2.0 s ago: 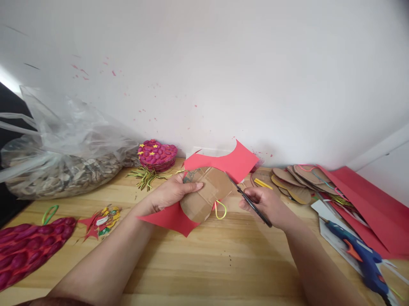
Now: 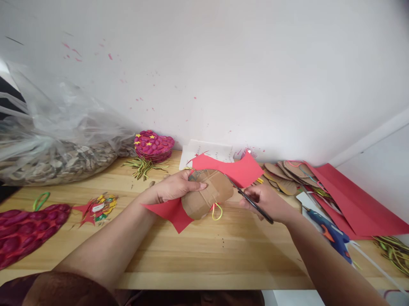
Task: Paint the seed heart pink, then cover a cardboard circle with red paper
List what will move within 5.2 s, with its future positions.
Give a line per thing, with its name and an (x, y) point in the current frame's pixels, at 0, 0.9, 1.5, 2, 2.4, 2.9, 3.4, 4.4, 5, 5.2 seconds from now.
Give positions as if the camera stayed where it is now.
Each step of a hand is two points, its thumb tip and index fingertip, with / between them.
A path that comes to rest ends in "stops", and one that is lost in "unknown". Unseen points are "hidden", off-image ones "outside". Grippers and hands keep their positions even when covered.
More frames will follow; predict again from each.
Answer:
cardboard cutout with red paper backing and yellow loop: (206, 193) (207, 195) (210, 200) (209, 201) (210, 202) (210, 202) (209, 206) (210, 211) stops
red paper offcut with curved notches: (233, 169) (236, 172) (236, 178) (232, 179) (233, 179) (228, 178) (221, 174) (220, 173) (219, 172) (218, 179)
left hand: (211, 187)/(213, 183) (212, 191)/(216, 185) (213, 197)/(219, 191) (214, 198)/(220, 191) (214, 198)/(219, 193) (212, 200)/(219, 192) (213, 204)/(218, 201) (214, 210)/(220, 210) (215, 212)/(220, 212) (214, 212)/(219, 213)
right hand: (237, 203)/(252, 206) (239, 205)/(259, 206) (237, 210)/(254, 208) stops

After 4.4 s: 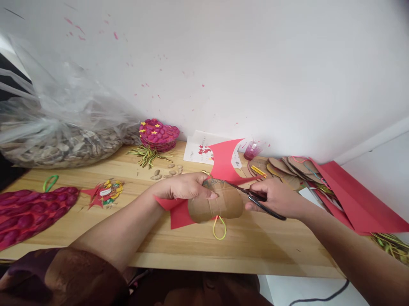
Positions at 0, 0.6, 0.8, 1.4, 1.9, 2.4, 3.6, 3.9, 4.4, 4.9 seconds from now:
black scissors: (257, 200) (255, 197) (253, 196) (250, 193) (250, 192) (247, 191) (249, 194) (247, 191) stops
red paper offcut with curved notches: (227, 164) (226, 163) (225, 170) (224, 167) (222, 160) (220, 170) (222, 174) (220, 172) (217, 168) (219, 171)
left hand: (220, 199)/(225, 199) (221, 201)/(225, 202) (220, 201)/(225, 202) (217, 202)/(220, 204) (217, 203)/(217, 206) (217, 203)/(216, 207) (218, 202)/(219, 206) (217, 204)/(215, 209) stops
right hand: (244, 208)/(264, 202) (244, 208)/(265, 202) (241, 207)/(263, 200) (239, 206)/(259, 200) (239, 205)/(264, 197) (238, 205)/(262, 196) (240, 209)/(262, 200) (237, 206)/(263, 195) stops

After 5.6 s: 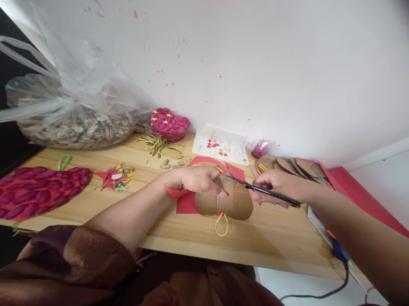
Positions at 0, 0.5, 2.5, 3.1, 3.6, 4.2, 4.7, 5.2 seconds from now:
black scissors: (260, 190) (258, 191) hidden (282, 183) (368, 163) (333, 156) (250, 177) (265, 166)
cardboard cutout with red paper backing and yellow loop: (223, 198) (222, 200) (227, 211) (228, 212) (228, 212) (230, 198) (228, 189) (233, 168)
red paper offcut with curved notches: (224, 167) (224, 167) (224, 167) (224, 167) (327, 168) (314, 165) stops
left hand: (226, 197)/(221, 197) (225, 199)/(222, 201) (228, 212)/(237, 206) (228, 214)/(239, 208) (229, 213)/(238, 207) (231, 196)/(239, 190) (232, 188)/(241, 178) (220, 148)/(226, 157)

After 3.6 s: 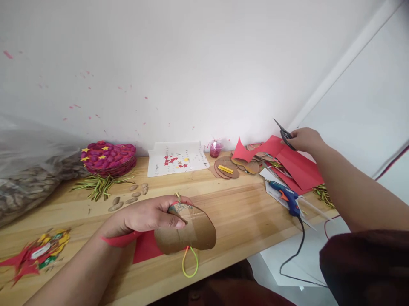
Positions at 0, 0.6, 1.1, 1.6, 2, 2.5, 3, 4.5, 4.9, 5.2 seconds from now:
black scissors: (284, 135) (262, 137) (199, 182) (212, 167) (215, 167) (209, 172) (206, 177) (203, 178) stops
cardboard cutout with red paper backing and yellow loop: (186, 228) (186, 212) (182, 204) (183, 180) (185, 169) (179, 175) (174, 176) stops
left hand: (185, 229)/(197, 217) (184, 210)/(195, 199) (183, 202)/(193, 187) (160, 167)/(174, 172) (178, 196)/(182, 185) (186, 177)/(185, 164) (175, 173)/(176, 166) (171, 175)/(180, 170) stops
right hand: (282, 142)/(288, 145) (253, 143)/(258, 146) (192, 200)/(200, 192) (199, 175)/(213, 178) (201, 169)/(204, 169) (194, 175)/(196, 175) (190, 180)/(192, 183) (188, 191)/(194, 191) stops

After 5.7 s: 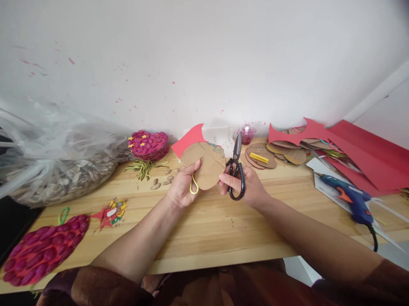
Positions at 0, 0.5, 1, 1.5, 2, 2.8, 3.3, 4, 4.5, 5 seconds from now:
left hand: (201, 161)/(209, 157) (203, 158)/(203, 151) (198, 154)/(198, 150) (197, 156)/(195, 148) (198, 158)/(197, 150) (197, 157)/(197, 149) (197, 157)/(197, 149) (198, 158)/(198, 151) (197, 157)/(197, 149) (205, 164)/(205, 157)
right hand: (218, 176)/(224, 179) (219, 172)/(225, 172) (217, 174)/(223, 175) (225, 172)/(234, 174) (225, 173)/(233, 179) (226, 175)/(232, 177) (225, 175)/(229, 177) (223, 177)/(236, 180) (228, 172)/(239, 174) (226, 172)/(239, 178)

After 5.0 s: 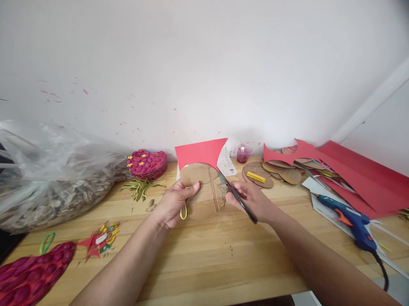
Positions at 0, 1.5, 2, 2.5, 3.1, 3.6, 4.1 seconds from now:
black scissors: (236, 195) (236, 193) (237, 197) (238, 198) (238, 196) (240, 199) (243, 200)
cardboard cutout with red paper backing and yellow loop: (203, 190) (203, 193) (203, 196) (203, 197) (201, 198) (201, 202) (200, 204)
left hand: (203, 186)/(203, 178) (203, 188)/(205, 181) (205, 192)/(205, 188) (204, 192)/(206, 185) (204, 192)/(208, 185) (207, 197)/(211, 192) (206, 198)/(209, 193)
right hand: (223, 195)/(237, 200) (224, 198)/(241, 201) (224, 201)/(242, 201) (224, 204)/(243, 202) (227, 203)/(245, 201) (226, 204)/(243, 202) (230, 205)/(248, 202)

